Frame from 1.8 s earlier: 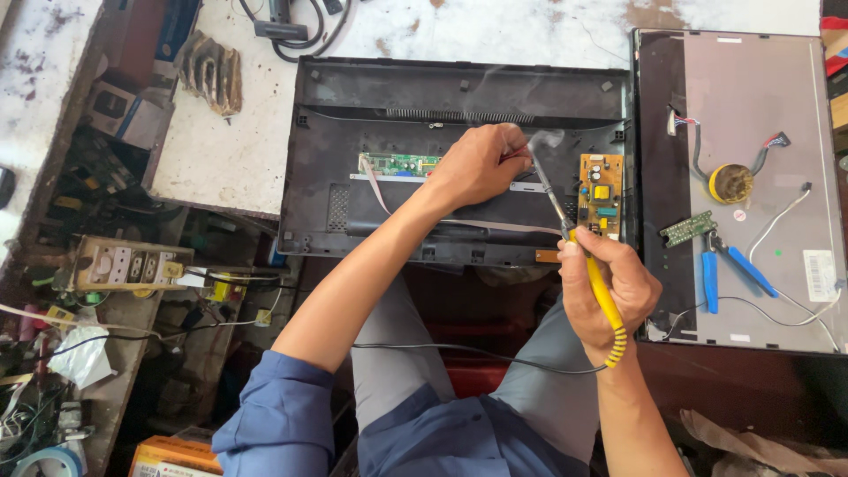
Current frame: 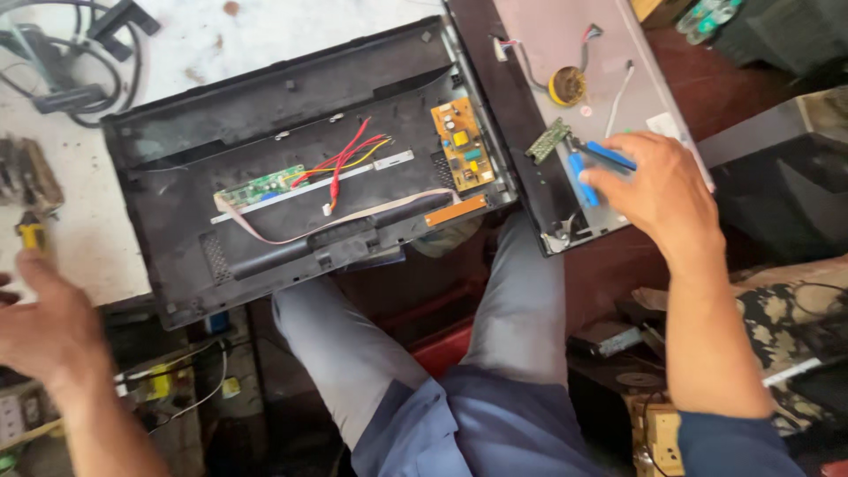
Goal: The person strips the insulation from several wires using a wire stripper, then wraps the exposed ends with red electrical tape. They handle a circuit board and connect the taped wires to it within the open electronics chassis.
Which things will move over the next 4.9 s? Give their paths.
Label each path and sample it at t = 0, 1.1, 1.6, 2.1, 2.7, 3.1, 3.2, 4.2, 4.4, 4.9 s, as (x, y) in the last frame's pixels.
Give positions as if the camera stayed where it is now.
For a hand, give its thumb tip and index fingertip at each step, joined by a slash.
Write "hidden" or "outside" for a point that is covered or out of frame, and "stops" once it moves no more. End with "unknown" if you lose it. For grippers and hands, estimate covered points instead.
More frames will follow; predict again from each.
yellow soldering iron: (32, 238) (90, 214) stops
blue-handled wire stripper: (587, 162) (551, 129) (425, 118) (430, 103) (444, 69) (406, 112) (398, 106) (394, 103) (405, 90) (400, 51)
bundle of red and yellow wires: (347, 158) (397, 118) (402, 118) (396, 114) (370, 105) (341, 84) (338, 90) (333, 97) (332, 98) (342, 84)
left hand: (39, 262)/(25, 267) (414, 121)/(398, 119) (410, 132)/(402, 115) (412, 128)/(402, 124) (391, 106)/(396, 104) (362, 75)/(371, 72) (363, 74)/(374, 78) (364, 78)/(377, 85) (363, 78)/(373, 84) (358, 84)/(361, 81)
right hand: (591, 173)/(611, 142) (558, 117)/(533, 107) (425, 130)/(423, 101) (427, 126)/(440, 129) (432, 80)/(429, 79) (395, 117)/(407, 118) (384, 112)/(404, 109) (382, 105)/(422, 112) (397, 84)/(437, 96) (396, 70)/(403, 66)

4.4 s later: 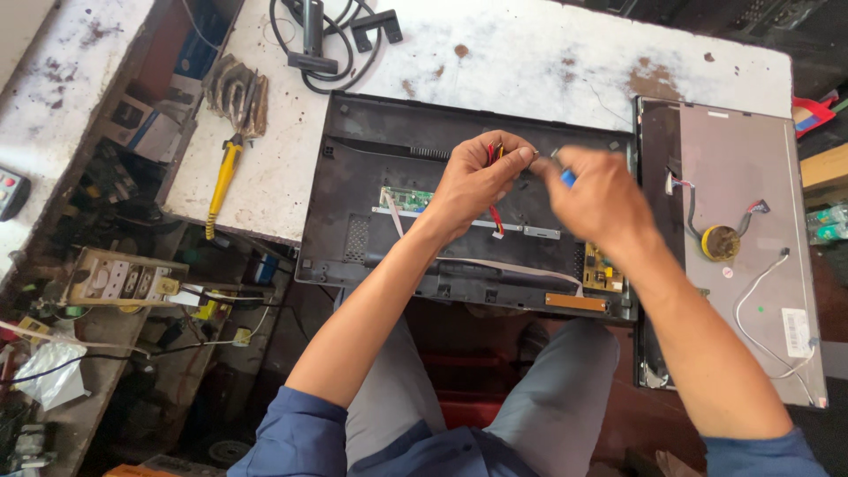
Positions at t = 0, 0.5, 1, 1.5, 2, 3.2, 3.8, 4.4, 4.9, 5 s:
blue-handled wire stripper: (564, 174) (587, 147) (580, 152) (566, 203) (568, 203) (578, 185) (546, 187) (543, 196) (647, 36) (638, 33)
bundle of red and yellow wires: (496, 155) (503, 146) (509, 157) (514, 163) (516, 166) (510, 156) (489, 157) (492, 161) (505, 162) (507, 162)
left hand: (529, 149)/(531, 156) (516, 151)/(516, 148) (534, 162)/(526, 170) (540, 167)/(537, 169) (541, 171)/(539, 172) (526, 153)/(523, 157) (504, 144)/(503, 151) (506, 146)/(507, 152) (520, 156)/(519, 163) (522, 159)/(522, 163)
right hand: (546, 163)/(573, 184) (558, 154)/(562, 152) (547, 153)/(548, 163) (542, 198)/(562, 208) (544, 196)/(570, 214) (554, 178)/(559, 180) (537, 191)/(530, 169) (534, 206)/(529, 184) (595, 32)/(625, 31) (589, 30)/(620, 31)

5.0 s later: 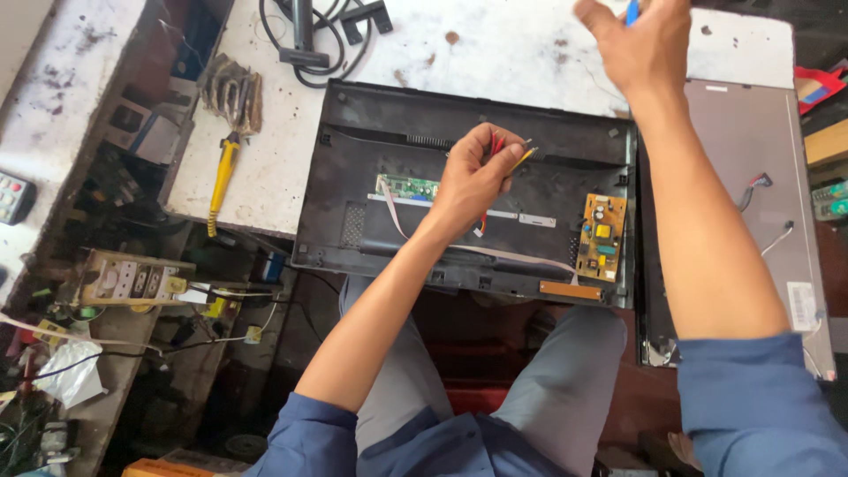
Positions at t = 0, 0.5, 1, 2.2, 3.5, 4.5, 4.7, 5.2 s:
blue-handled wire stripper: (632, 12) (572, 166) (564, 173) (575, 157) (658, 76) (561, 174) (561, 175) (666, 83)
bundle of red and yellow wires: (504, 150) (509, 155) (506, 155) (520, 168) (519, 164) (515, 166) (515, 166) (512, 157)
left hand: (519, 145)/(518, 150) (529, 152)/(531, 154) (532, 157)/(533, 157) (525, 163)/(528, 154) (520, 158)/(525, 152) (526, 156)/(530, 152) (527, 155)/(530, 152) (520, 151)/(526, 149)
right hand: (581, 11)/(614, 11) (549, 170)/(555, 169) (542, 175)/(556, 181) (554, 165)/(566, 170) (616, 79)/(617, 98) (550, 178)/(560, 180) (548, 176)/(559, 183) outside/(688, 23)

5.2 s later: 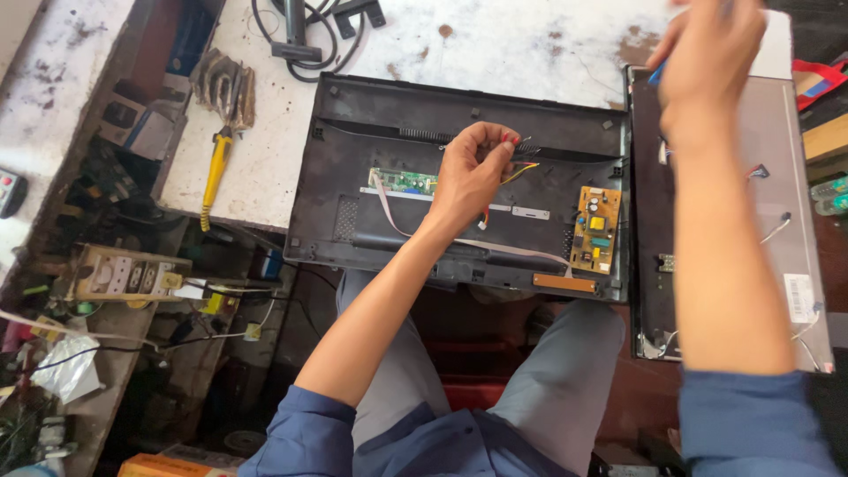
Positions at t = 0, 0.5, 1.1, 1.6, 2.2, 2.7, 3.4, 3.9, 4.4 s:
blue-handled wire stripper: (659, 73) (673, 176) (732, 189) (691, 178) (646, 165) hidden hidden hidden hidden
bundle of red and yellow wires: (509, 154) (497, 162) (498, 195) (486, 209) stops
roll of red electrical tape: hidden hidden hidden hidden hidden (420, 333) (428, 342) (430, 348) (430, 351)
left hand: (512, 145)/(519, 143) (500, 150)/(507, 144) (504, 208)/(497, 178) (427, 347)/(423, 336) (383, 378)/(382, 360) (419, 340)/(415, 322) (429, 357)/(423, 341) (439, 366)/(433, 358) (439, 365)/(436, 360)
right hand: outside/(676, 10) (650, 186)/(653, 169) (718, 198)/(737, 190) (635, 290)/(645, 295) (434, 244)/(441, 238) (435, 337)/(427, 327) (441, 347)/(440, 336) (444, 360)/(449, 357) (445, 362)/(450, 359)

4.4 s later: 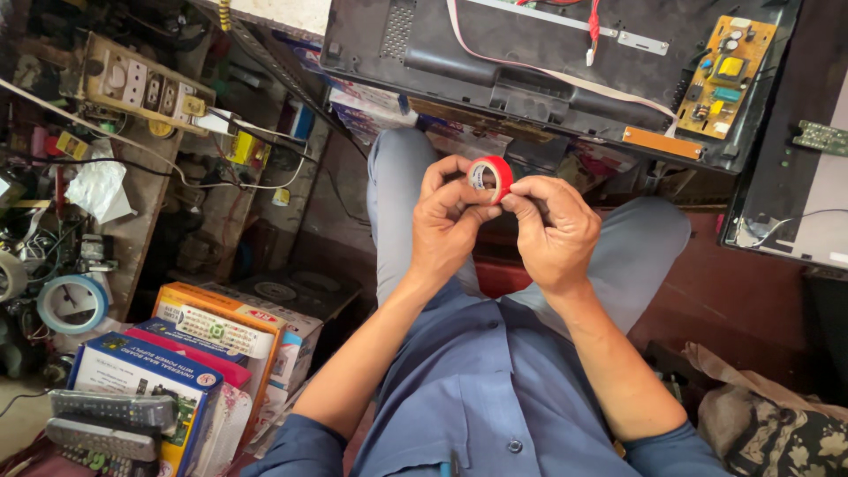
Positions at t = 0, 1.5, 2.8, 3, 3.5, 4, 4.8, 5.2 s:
roll of red electrical tape: (489, 180) (499, 186) (507, 187) (509, 190) (510, 194) (511, 194) stops
left hand: (493, 206)/(492, 195) (499, 208)/(503, 204) (505, 209)/(510, 204) (507, 211)/(512, 206) (499, 216)/(509, 209) (510, 216)/(510, 208) (498, 226)/(515, 210) (511, 222)/(520, 211)
right hand: (509, 192)/(519, 187) (521, 200)/(531, 183) (533, 206)/(544, 186) (539, 202)/(545, 192) (531, 212)/(543, 206) (533, 214)/(549, 187) (531, 218)/(540, 214) (536, 215)/(547, 200)

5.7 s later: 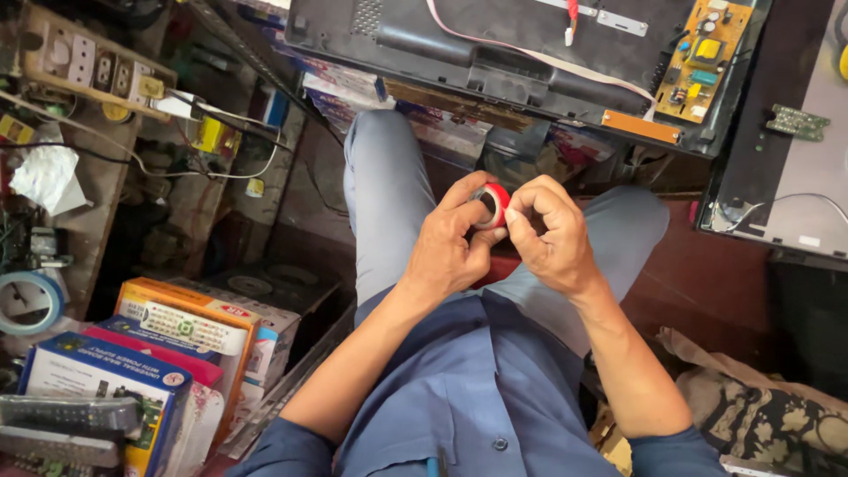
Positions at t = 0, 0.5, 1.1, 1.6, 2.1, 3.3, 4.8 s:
bundle of red and yellow wires: (572, 11) (572, 11) (572, 11) (572, 11) (572, 11) (572, 11) outside
roll of red electrical tape: (490, 205) (500, 223) (501, 214) (491, 220) (476, 222) (588, 147) hidden
strip of red tape: hidden hidden hidden hidden (504, 205) (558, 153) outside
left hand: (497, 232)/(488, 223) (509, 247)/(500, 265) (502, 232)/(504, 250) (499, 241)/(495, 255) (496, 229)/(483, 237) (523, 149)/(515, 140) outside
right hand: (509, 213)/(516, 214) (525, 189)/(518, 195) (523, 211)/(498, 209) (512, 198)/(496, 210) (508, 205)/(503, 209) (570, 148)/(571, 146) outside

